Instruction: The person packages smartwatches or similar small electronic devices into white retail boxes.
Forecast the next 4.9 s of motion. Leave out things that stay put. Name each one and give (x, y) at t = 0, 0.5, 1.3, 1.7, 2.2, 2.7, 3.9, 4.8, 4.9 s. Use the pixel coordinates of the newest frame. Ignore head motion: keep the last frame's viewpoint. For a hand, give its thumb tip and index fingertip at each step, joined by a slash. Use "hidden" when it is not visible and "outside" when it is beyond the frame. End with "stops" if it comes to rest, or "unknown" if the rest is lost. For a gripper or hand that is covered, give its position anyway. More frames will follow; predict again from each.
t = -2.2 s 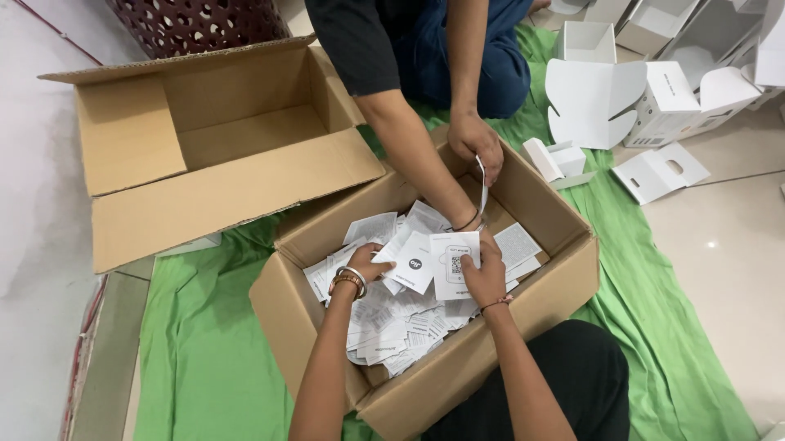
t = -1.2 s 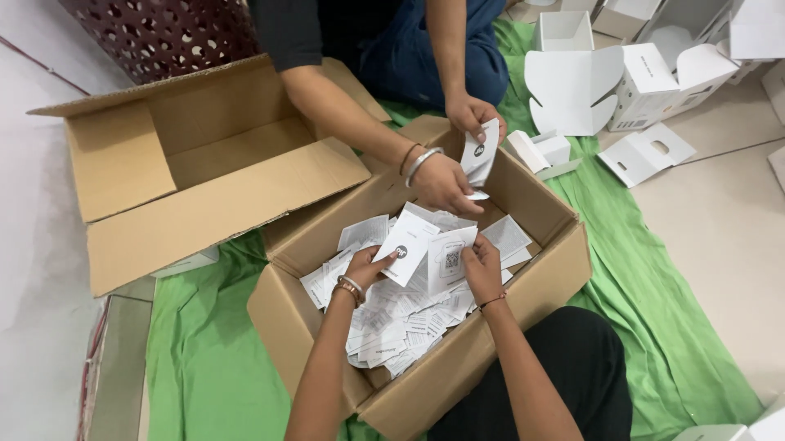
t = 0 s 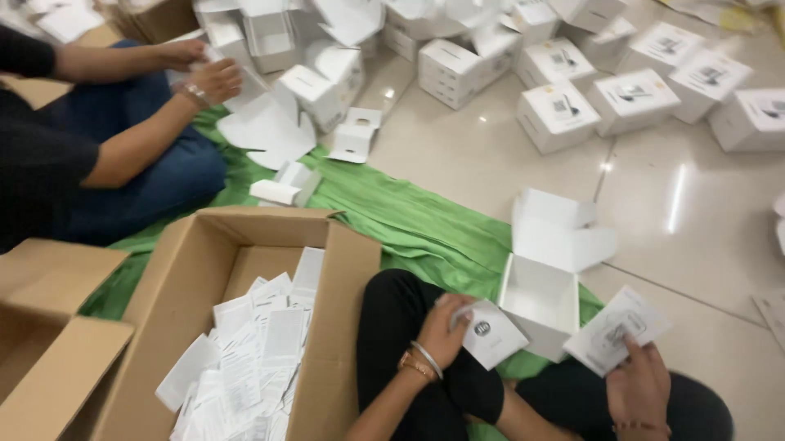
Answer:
white leaflet with round logo: (491, 333) (536, 301) hidden hidden hidden hidden hidden hidden hidden
white leaflet with QR code: (617, 331) (553, 309) (515, 309) (521, 309) (504, 318) (504, 318) (504, 318) hidden hidden
folded white cardboard insert with slot: hidden hidden hidden hidden hidden outside (576, 387) (494, 315) (494, 317)
left hand: (470, 317)/(471, 301) (524, 283)/(542, 277) (510, 368)/(514, 338) (524, 378)/(535, 332) outside outside (552, 363)/(555, 345) (486, 341)/(498, 332) (488, 340)/(495, 332)
right hand: (625, 339)/(624, 324) (575, 318)/(602, 287) (519, 338)/(529, 314) (532, 346)/(539, 317) outside outside (649, 416)/(620, 389) (507, 308)/(500, 286) (506, 307)/(498, 284)

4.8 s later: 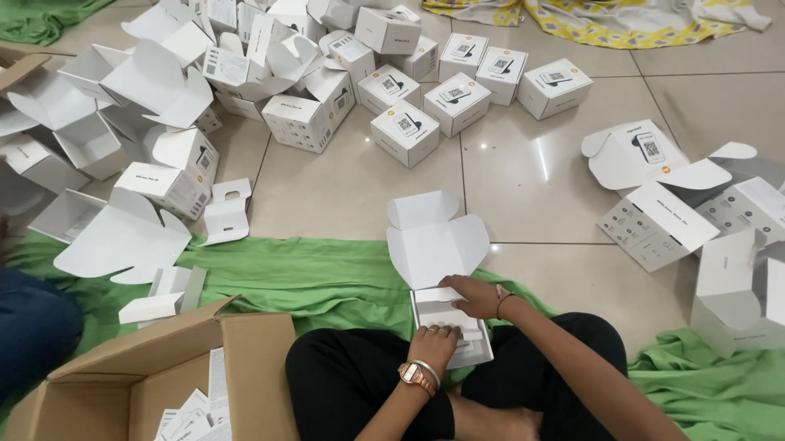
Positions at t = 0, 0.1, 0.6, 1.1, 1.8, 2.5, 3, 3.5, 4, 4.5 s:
white cardboard insert with round hole: outside outside outside outside outside (550, 387) (464, 371) (454, 292) (454, 299) (446, 299)
left hand: (449, 341)/(456, 328) (450, 338)/(453, 328) (461, 333)/(453, 335) (638, 419)/(651, 396) outside (532, 434)/(509, 326) (461, 428)/(416, 349) (446, 325)/(414, 268) (447, 328)/(412, 267) (438, 327)/(406, 268)
right hand: (454, 305)/(441, 287) (453, 304)/(438, 286) (461, 304)/(456, 296) (677, 406)/(673, 394) outside (589, 418)/(554, 423) (508, 402)/(489, 320) (477, 313)/(462, 261) (479, 319)/(462, 273) (480, 314)/(459, 261)

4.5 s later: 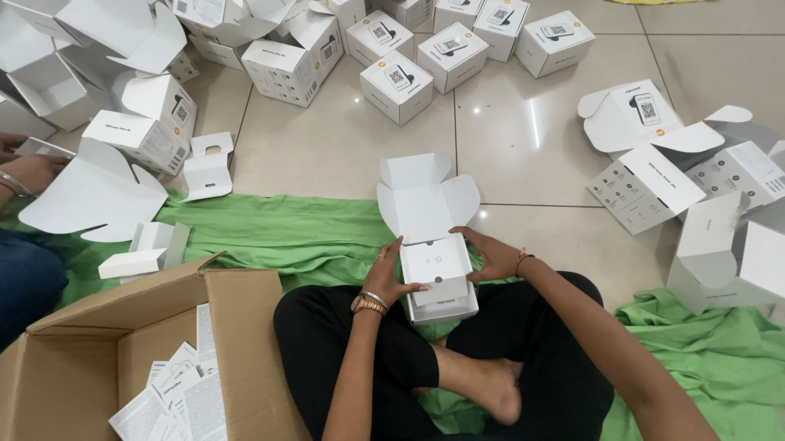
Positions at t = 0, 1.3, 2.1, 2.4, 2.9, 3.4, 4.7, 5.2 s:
white cardboard insert with round hole: (437, 267) (438, 272) (441, 274) (437, 270) (436, 277) (437, 296) (437, 297) hidden
left hand: (427, 293)/(398, 234) (429, 290)/(403, 241) (418, 271)/(407, 246) (418, 253)/(404, 233) (406, 254)/(399, 264) (411, 284)/(404, 289) (414, 288)/(405, 275) (407, 296)/(405, 295)
right hand: (469, 280)/(451, 228) (466, 288)/(461, 235) (467, 257)/(468, 242) (475, 237)/(471, 233) (475, 235)/(477, 247) (468, 273)/(469, 265) (479, 271)/(476, 269) (475, 289)/(470, 283)

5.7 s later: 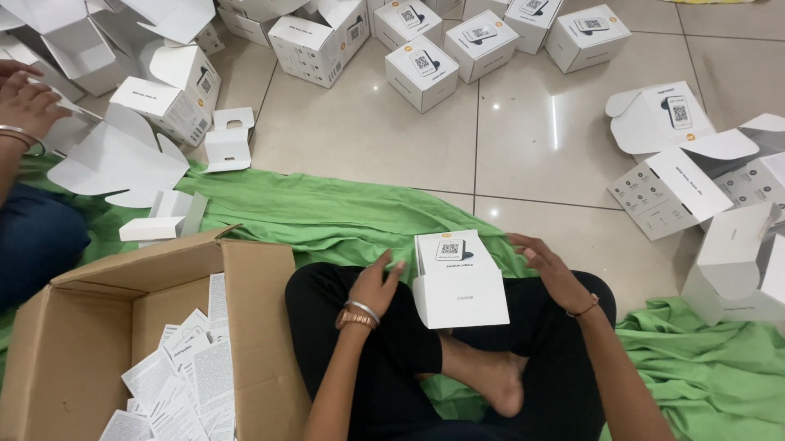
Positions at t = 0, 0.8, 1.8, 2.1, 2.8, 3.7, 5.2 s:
white retail box with hinged lid: (457, 277) (456, 242) (445, 244) (441, 265) (448, 191) (438, 64) (438, 64)
second white retail box with hinged lid: (661, 120) (661, 120) (661, 120) (661, 120) (661, 120) (628, 110) (475, 238)
left hand: (402, 269)/(387, 255) (431, 224)/(422, 233) (421, 259)/(400, 228) (436, 278)/(400, 225) (425, 223)/(442, 219) (537, 185)/(564, 175) (450, 275)/(364, 250)
right hand: (521, 260)/(508, 243) (512, 196)/(489, 235) (476, 243)/(481, 228) (464, 245)/(468, 203) (470, 226)/(461, 207) (592, 162)/(606, 159) unknown

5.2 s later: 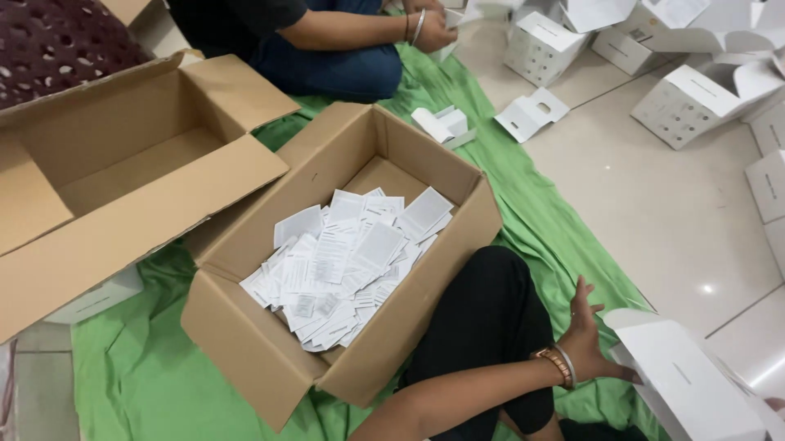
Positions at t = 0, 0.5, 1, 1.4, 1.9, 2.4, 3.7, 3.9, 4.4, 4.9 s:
second white retail box with hinged lid: (687, 380) (636, 366) (617, 342) stops
brown carton of leaflets: (343, 251) (343, 251) (343, 251) (349, 219) (353, 223) stops
white leaflet with text and QR code: (377, 250) (377, 250) (377, 250) (377, 250) (387, 245) (412, 211) (463, 175) (460, 180) (437, 192) (482, 343)
white QR code card: hidden hidden hidden hidden hidden hidden (411, 211) (410, 172) (390, 194) (478, 312)
left hand: (636, 378)/(576, 279) (576, 394)/(615, 378) (536, 356)/(555, 338) (339, 261)/(343, 244) (338, 251)/(321, 240) (368, 226)/(378, 229) (405, 209)/(410, 200) (408, 178)/(401, 171) (378, 197)/(372, 186) (460, 316)/(464, 301)

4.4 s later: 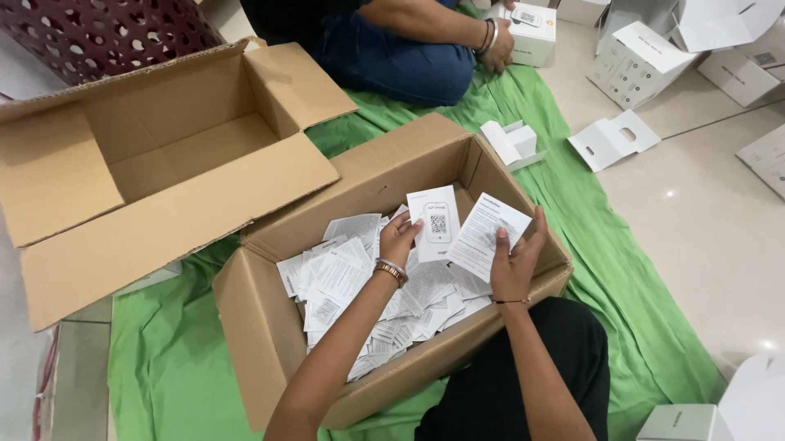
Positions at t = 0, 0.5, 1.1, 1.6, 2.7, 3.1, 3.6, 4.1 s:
white leaflet with text and QR code: (489, 236) (521, 404) outside outside (467, 209) (468, 211) (469, 226) (488, 262)
white QR code card: (434, 223) (523, 380) outside (549, 426) hidden hidden hidden hidden
left hand: (421, 225)/(416, 212) (501, 381)/(508, 363) outside (553, 424)/(558, 436) (401, 308)/(395, 280) (337, 259)/(340, 254) (406, 278)/(393, 271) (372, 255)/(368, 257)
right hand: (502, 229)/(527, 210) (519, 410)/(515, 394) outside outside (482, 219)/(480, 200) (484, 223)/(490, 198) (477, 227)/(464, 199) (486, 254)/(473, 244)

